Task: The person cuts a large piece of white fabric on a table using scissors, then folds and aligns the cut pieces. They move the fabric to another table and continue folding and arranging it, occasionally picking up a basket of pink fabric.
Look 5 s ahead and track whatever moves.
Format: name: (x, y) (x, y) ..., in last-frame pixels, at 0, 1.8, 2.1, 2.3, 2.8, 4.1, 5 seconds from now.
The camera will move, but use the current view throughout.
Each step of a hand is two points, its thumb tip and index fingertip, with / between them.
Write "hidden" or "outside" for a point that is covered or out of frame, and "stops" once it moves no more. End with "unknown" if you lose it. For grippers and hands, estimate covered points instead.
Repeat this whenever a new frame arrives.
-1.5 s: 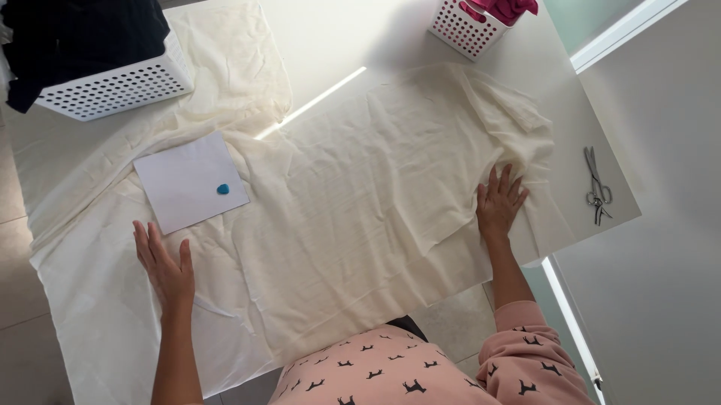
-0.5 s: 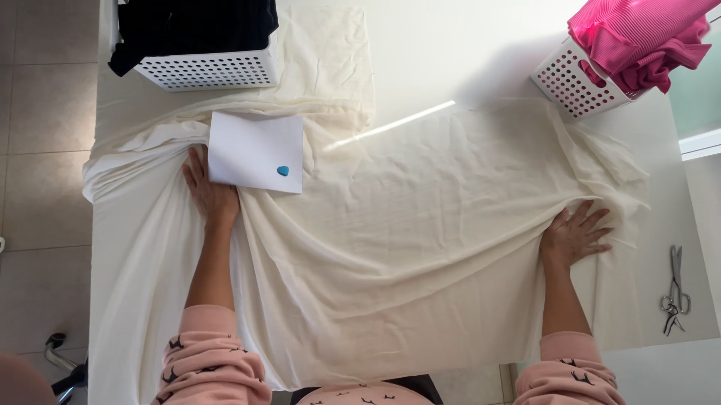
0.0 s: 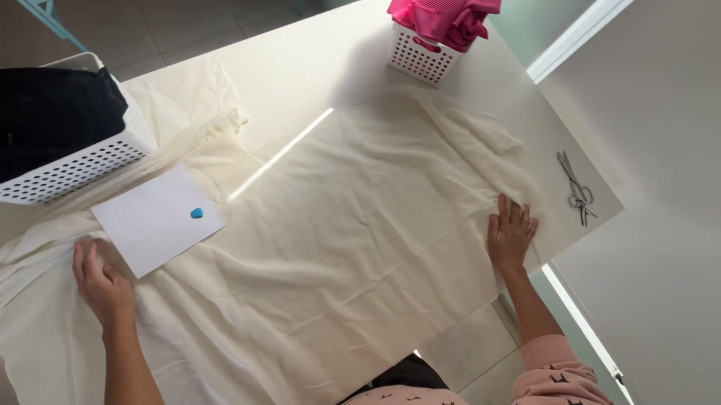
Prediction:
large white fabric: (315, 253) (386, 140) (386, 140) (386, 140) (422, 93) (444, 134) (453, 132)
white basket of pink fabric: (435, 36) (451, 31) (433, 154) (410, 204) (385, 223) stops
right hand: (490, 220)/(501, 199) (493, 55)/(486, 44) (495, 147)/(484, 143) (467, 186)/(459, 186) (471, 116)/(479, 107) (482, 84)/(483, 67) (463, 68)/(470, 47)

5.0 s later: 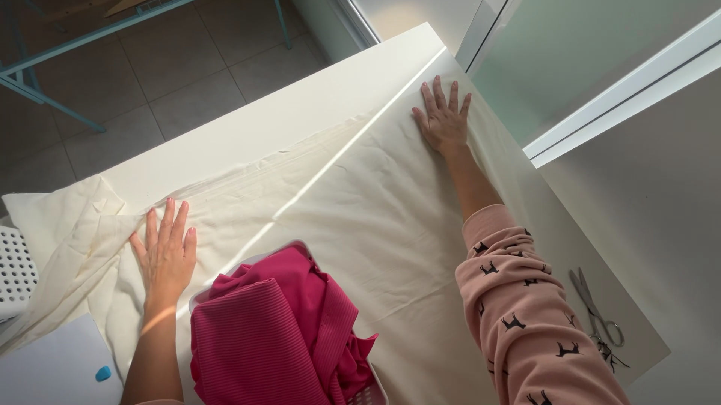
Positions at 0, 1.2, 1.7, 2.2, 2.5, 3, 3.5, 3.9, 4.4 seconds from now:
large white fabric: (338, 231) (472, 301) (442, 278) (413, 284) (358, 258) (340, 241) (330, 228) (336, 237) (383, 321)
white basket of pink fabric: (279, 335) (279, 335) (279, 335) (279, 335) (279, 335) (279, 335) (279, 335) (279, 335) (269, 350)
metal scissors: (596, 317) outside (682, 352) (548, 230) (447, 126) (434, 107) (431, 99) (438, 109) (345, 320)
right hand: (413, 110)/(425, 83) outside (684, 363)/(694, 358) (555, 230)/(550, 201) (445, 119)/(436, 97) (435, 101)/(424, 75) (428, 94)/(426, 68) (440, 115)/(434, 87) (329, 350)/(339, 333)

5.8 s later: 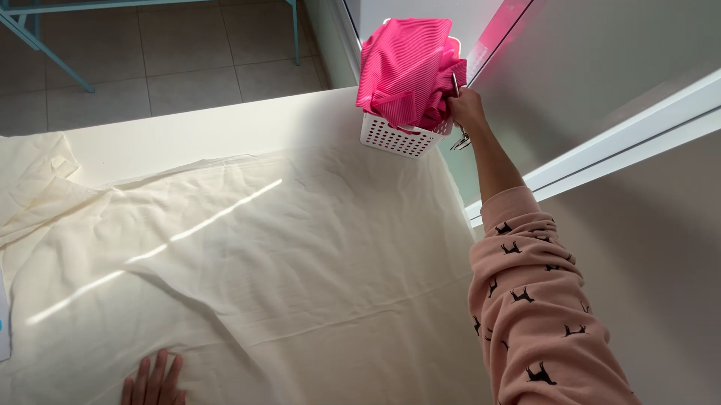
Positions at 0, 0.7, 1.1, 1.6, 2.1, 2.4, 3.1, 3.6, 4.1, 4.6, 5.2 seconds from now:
large white fabric: (259, 287) (259, 287) outside outside outside outside outside outside outside outside outside
white basket of pink fabric: (409, 88) (398, 183) stops
metal scissors: (460, 113) (468, 130) (503, 392) outside outside outside outside (280, 365) stops
left hand: (190, 389)/(180, 356) (176, 392)/(169, 356) (167, 404)/(157, 373) outside outside outside outside outside outside outside outside
right hand: (447, 96)/(449, 104) (453, 131)/(462, 122) outside/(506, 380) outside/(522, 403) outside outside outside outside outside outside outside

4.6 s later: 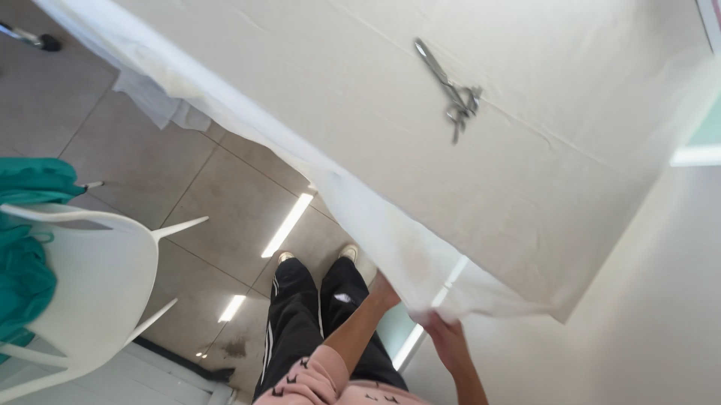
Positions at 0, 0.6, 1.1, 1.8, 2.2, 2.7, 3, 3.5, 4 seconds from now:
large white fabric: (349, 169) (280, 180) (244, 209) (198, 258) (123, 326) (84, 245) (99, 263) (170, 295) (128, 321)
left hand: (386, 250)/(395, 258) (104, 279)/(125, 258) (90, 318)/(108, 302) (124, 332)/(145, 315) (77, 358)/(104, 335) outside (106, 370)/(108, 372) (19, 299)/(39, 291) outside/(18, 297)
right hand: (435, 312)/(427, 306) (527, 342)/(520, 327) (434, 317)/(434, 315) outside outside outside outside outside outside

